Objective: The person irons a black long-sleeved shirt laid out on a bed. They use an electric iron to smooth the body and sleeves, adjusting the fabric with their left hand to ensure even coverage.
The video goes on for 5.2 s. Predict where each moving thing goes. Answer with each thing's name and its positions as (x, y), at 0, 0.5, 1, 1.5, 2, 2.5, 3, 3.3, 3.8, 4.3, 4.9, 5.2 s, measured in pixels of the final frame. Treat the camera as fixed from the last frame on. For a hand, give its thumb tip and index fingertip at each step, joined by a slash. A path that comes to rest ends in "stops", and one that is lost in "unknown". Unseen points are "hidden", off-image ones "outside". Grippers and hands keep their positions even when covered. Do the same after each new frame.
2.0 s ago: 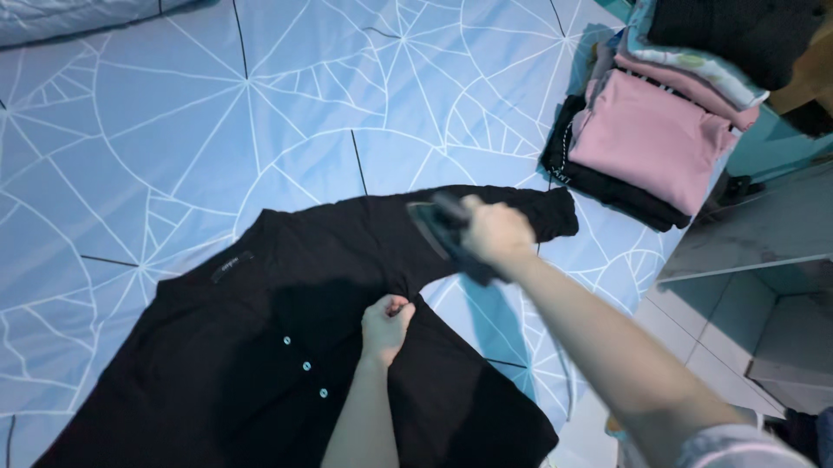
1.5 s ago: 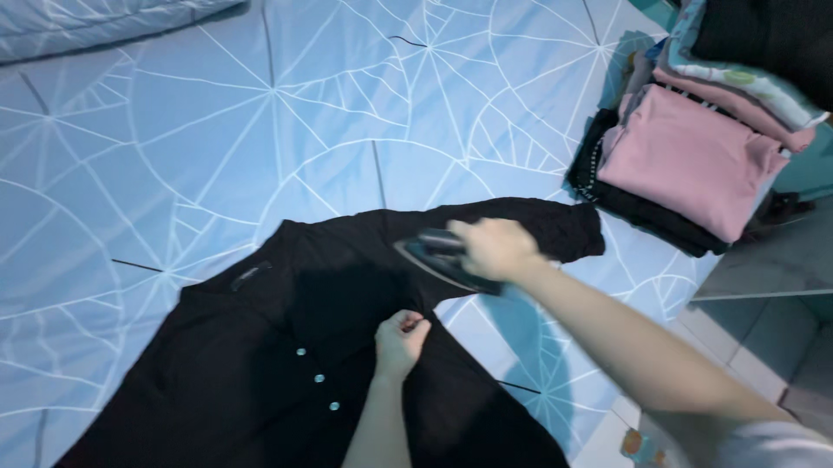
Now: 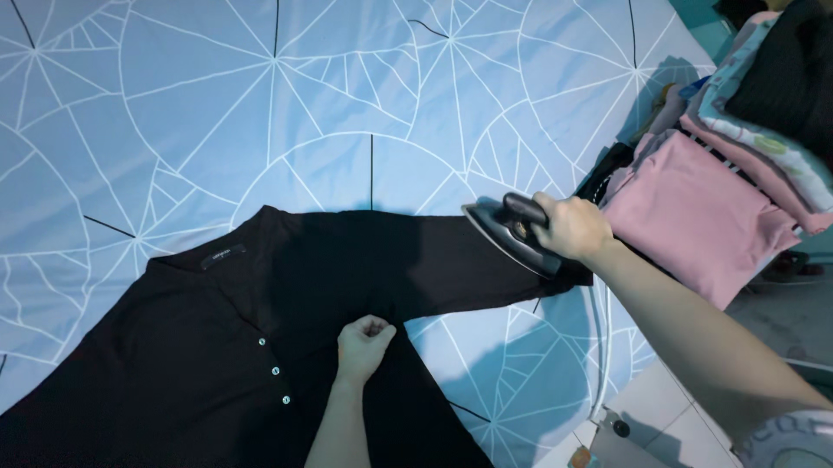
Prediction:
black electric iron: (512, 235) (526, 188) (538, 268) (550, 267) (540, 258) (536, 255) (507, 239) (462, 258) (432, 225) (384, 249) (388, 268) (446, 243)
left hand: (391, 332)/(389, 334) (394, 332)/(391, 333) (391, 320)/(386, 320) (383, 321)/(380, 321) (380, 320)/(375, 321) (380, 320)/(376, 323) (384, 324)/(381, 325) (388, 322)/(383, 322) (383, 323)/(376, 324) (378, 324)/(373, 325) (386, 319)/(381, 322) (384, 316)/(380, 319)
right hand: (533, 231)/(536, 215) (542, 177)/(564, 161) (550, 250)/(579, 234) (561, 236)/(591, 244) (556, 230)/(583, 238) (549, 233)/(580, 227) (521, 235)/(533, 216) (484, 255)/(483, 231) (439, 225)/(446, 204) (392, 242)/(387, 218) (407, 260)/(396, 231) (469, 237)/(465, 208)

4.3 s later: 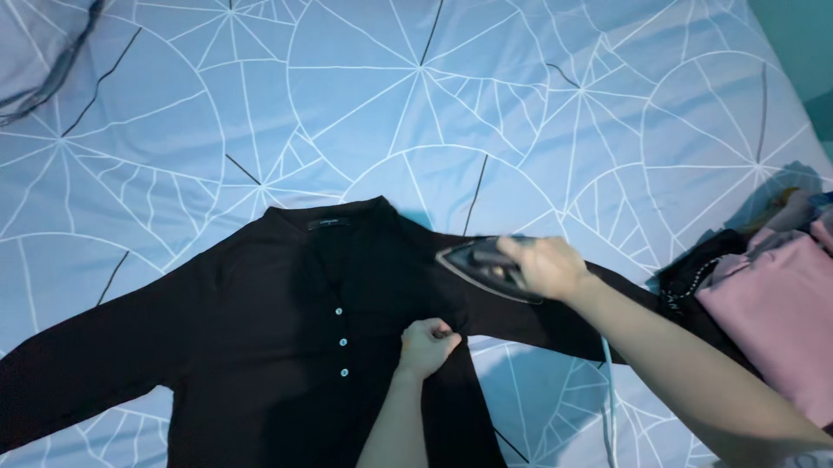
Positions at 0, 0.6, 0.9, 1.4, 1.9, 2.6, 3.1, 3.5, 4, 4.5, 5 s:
black electric iron: (488, 268) (488, 287) (544, 279) (535, 315) (684, 361) (685, 367) (673, 391) (648, 336) (555, 301) (542, 297) (495, 248)
left hand: (453, 336)/(447, 336) (461, 334)/(454, 335) (459, 331)/(453, 332) (475, 332)/(471, 334) (472, 325)/(467, 329) (474, 326)/(470, 329) (469, 322)/(465, 328) (466, 323)/(460, 326) (466, 324)/(460, 326) (461, 324)/(455, 325) (451, 325)/(445, 328)
right hand: (499, 264)/(500, 239) (509, 285)/(506, 254) (571, 281)/(573, 251) (566, 331)/(568, 302) (716, 361)/(743, 346) (711, 374)/(741, 368) (691, 401)/(714, 388) (667, 348)/(683, 333) (574, 321)/(578, 297) (568, 315)/(566, 294) (517, 252)/(514, 228)

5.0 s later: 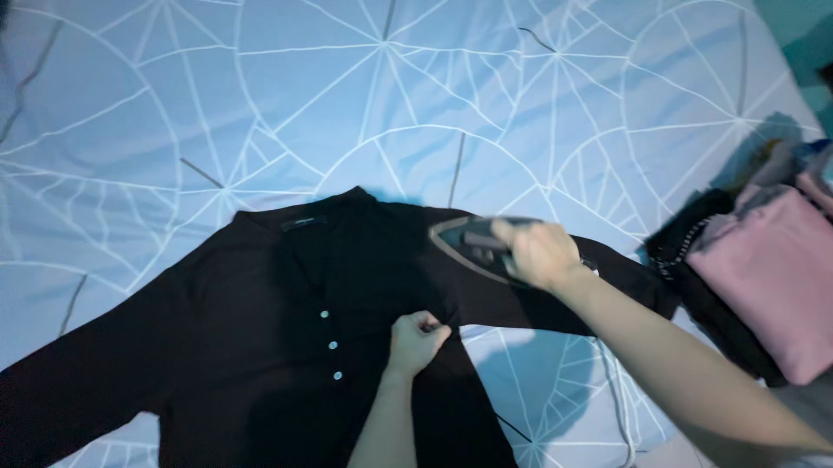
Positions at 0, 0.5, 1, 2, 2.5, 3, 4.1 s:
black electric iron: (480, 247) (469, 223) (440, 277) (539, 248) (533, 268) (554, 255) (576, 223)
left hand: (442, 329)/(437, 332) (441, 329)/(436, 333) (441, 330)/(432, 330) (446, 327)/(440, 330) (444, 271)/(414, 220) (439, 287)/(399, 210) (444, 283)/(399, 212)
right hand: (503, 250)/(497, 225) (480, 217)/(488, 198) (459, 273)/(454, 247) (551, 254)/(561, 239) (549, 273)/(554, 257) (564, 256)/(581, 245) (601, 218)/(609, 207)

